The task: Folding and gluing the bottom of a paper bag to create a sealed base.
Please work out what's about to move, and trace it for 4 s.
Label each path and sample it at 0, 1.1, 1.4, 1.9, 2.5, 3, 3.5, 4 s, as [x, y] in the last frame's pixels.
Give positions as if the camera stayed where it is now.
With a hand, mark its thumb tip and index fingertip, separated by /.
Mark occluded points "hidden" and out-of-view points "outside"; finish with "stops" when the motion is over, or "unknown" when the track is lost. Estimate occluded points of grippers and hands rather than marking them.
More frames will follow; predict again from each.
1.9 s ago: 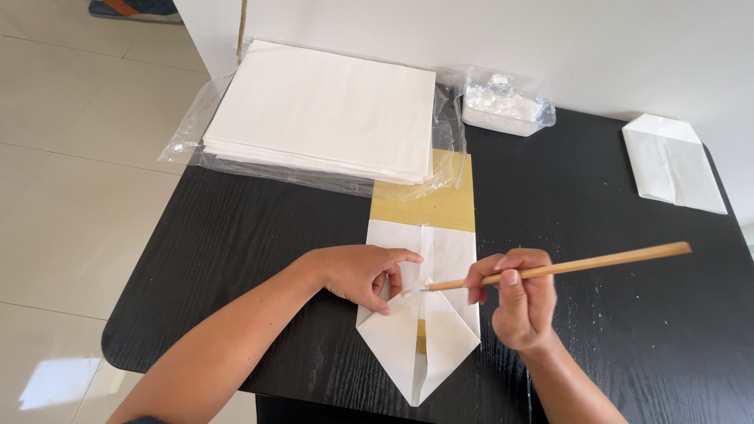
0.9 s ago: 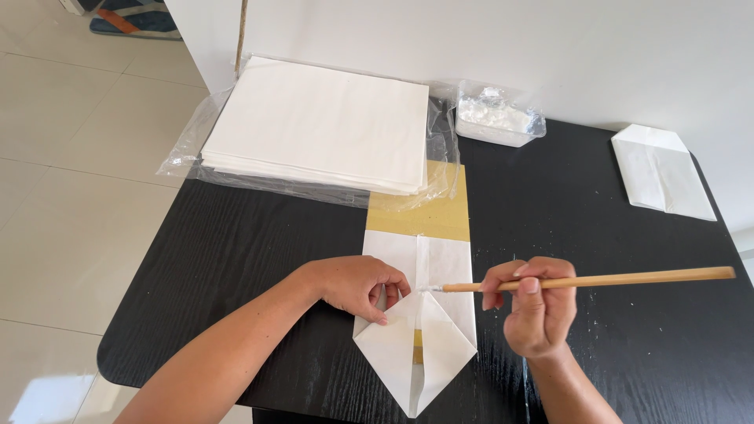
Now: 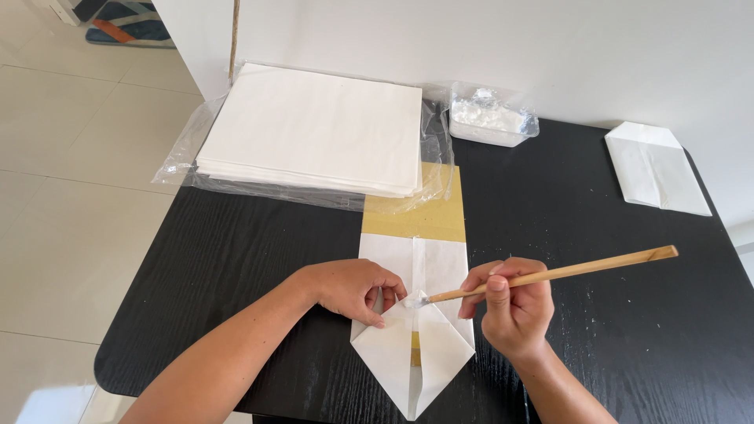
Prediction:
wooden glue brush: [542, 276] [571, 270] [558, 269] [636, 191] [529, 125] [520, 145] stops
right hand: [498, 280]/[496, 277] [528, 273]/[516, 269] [520, 274]/[508, 269] [619, 179]/[606, 180] [512, 116]/[501, 114] [495, 137]/[506, 124] [439, 343]/[430, 296] [438, 354]/[422, 323]

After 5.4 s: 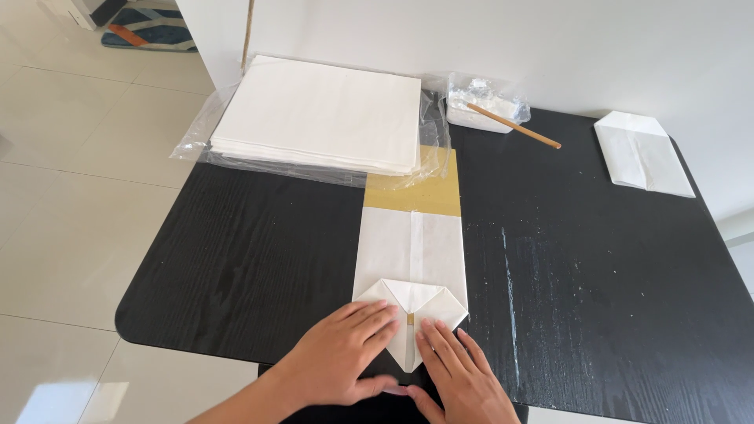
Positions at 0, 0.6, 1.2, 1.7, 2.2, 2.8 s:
white paper bag: [411, 280] [411, 289] [407, 308] [407, 309] [408, 311] [408, 304]
yellow cardboard template: [412, 190] [412, 190] [412, 207] [413, 209] [413, 210] [416, 199]
left hand: [398, 383]/[399, 323] [412, 394]/[401, 333] [384, 384]/[395, 377] [393, 396]/[395, 393] [384, 394]/[388, 383] [392, 354]/[389, 344]
right hand: [406, 388]/[417, 332] [410, 393]/[427, 340] [423, 392]/[416, 379] [414, 400]/[411, 395] [421, 398]/[417, 388] [420, 364]/[422, 352]

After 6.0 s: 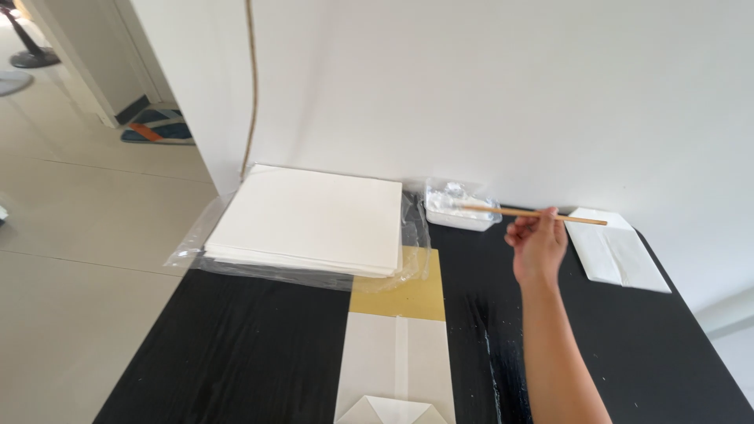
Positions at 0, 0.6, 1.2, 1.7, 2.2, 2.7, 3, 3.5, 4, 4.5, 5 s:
wooden glue brush: [528, 213] [523, 345] [428, 351] [426, 350] [433, 352] [427, 354] [432, 354] [432, 354] [434, 356] stops
right hand: [554, 210]/[534, 215] [568, 313]/[540, 323] [447, 322]/[445, 333] [446, 330]/[442, 340] [453, 331]/[448, 341] [444, 336]/[440, 345] [454, 332]/[448, 343] [451, 331]/[446, 343] [451, 330]/[448, 345] stops

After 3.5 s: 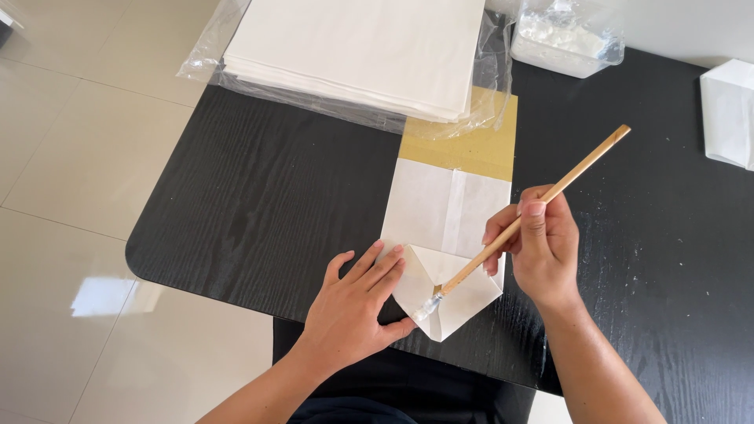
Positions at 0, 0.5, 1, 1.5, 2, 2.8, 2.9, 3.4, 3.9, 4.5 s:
wooden glue brush: [522, 221] [523, 223] [528, 226] [526, 227] [529, 228] [553, 224] [557, 220] [552, 226] [564, 221] [536, 231]
left hand: [416, 319]/[401, 262] [415, 319]/[401, 262] [416, 320]/[401, 261] [419, 326]/[401, 260] [428, 330]/[405, 262] [428, 331]/[405, 262] [428, 332]/[405, 262] [428, 331]/[405, 261] [430, 332]/[405, 262] [438, 334]/[409, 260]
right hand: [535, 201]/[522, 215] [537, 200]/[524, 218] [541, 202]/[529, 219] [539, 204]/[526, 222] [546, 203]/[531, 221] [573, 195]/[554, 213] [576, 194]/[555, 210] [569, 196]/[550, 213] [582, 192]/[561, 211] [546, 201]/[536, 218]

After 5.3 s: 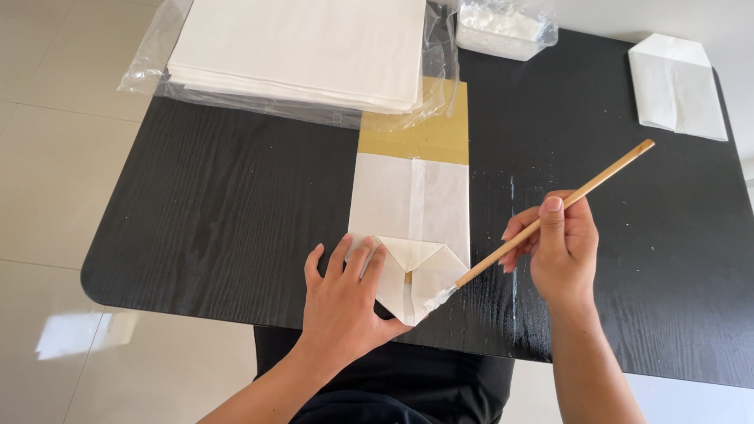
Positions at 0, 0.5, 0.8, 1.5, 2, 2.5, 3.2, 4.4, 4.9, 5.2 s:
wooden glue brush: [538, 224] [538, 223] [526, 226] [528, 224] [554, 216] [631, 153] [612, 36] [523, 41] [521, 50] [521, 50]
left hand: [416, 318]/[380, 250] [415, 319]/[381, 250] [412, 320]/[382, 251] [413, 319]/[382, 251] [412, 318]/[382, 250] [417, 302]/[379, 241] [416, 293]/[379, 231] [411, 271]/[401, 263] [410, 268]/[402, 264] [385, 271]/[393, 284]
right hand: [555, 199]/[542, 215] [553, 198]/[538, 211] [543, 199]/[529, 214] [539, 197]/[526, 213] [569, 190]/[555, 205] [695, 136]/[659, 144] [619, 39]/[607, 41] [499, 80]/[535, 54] [474, 202]/[477, 171] [443, 296]/[437, 254]

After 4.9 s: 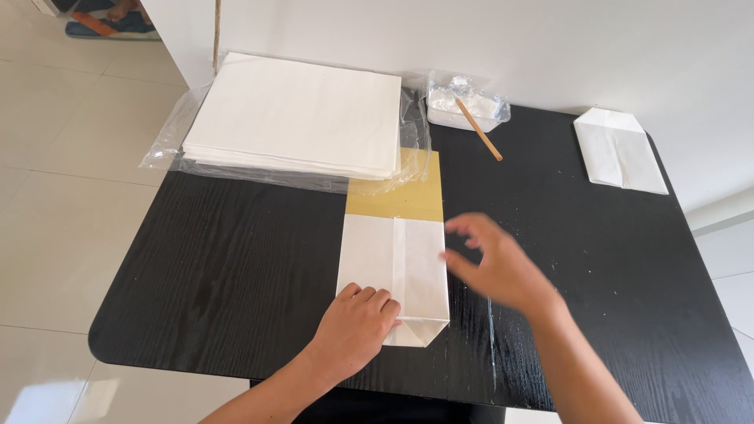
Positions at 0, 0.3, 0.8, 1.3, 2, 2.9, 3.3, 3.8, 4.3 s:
white paper bag: [394, 279] [393, 282] [391, 284] [389, 304] [377, 345] [368, 362] [382, 409] [388, 402] [347, 372]
yellow cardboard template: [395, 193] [395, 193] [395, 193] [394, 204] [389, 225] [388, 291] [389, 303] [391, 300] [391, 282]
left hand: [394, 317]/[387, 313] [371, 320]/[378, 333] [390, 378]/[377, 320] [386, 397]/[372, 342] outside/[394, 379] outside/[391, 387] [366, 404]/[360, 353] [391, 409]/[373, 333] [327, 408]/[315, 406]
right hand: [445, 255]/[447, 227] [422, 342]/[416, 303] [404, 367]/[400, 325] [405, 381]/[395, 354] [393, 229]/[411, 203] [402, 365]/[401, 344] [395, 346]/[395, 324] [377, 253]/[403, 230] [405, 210]/[434, 237]

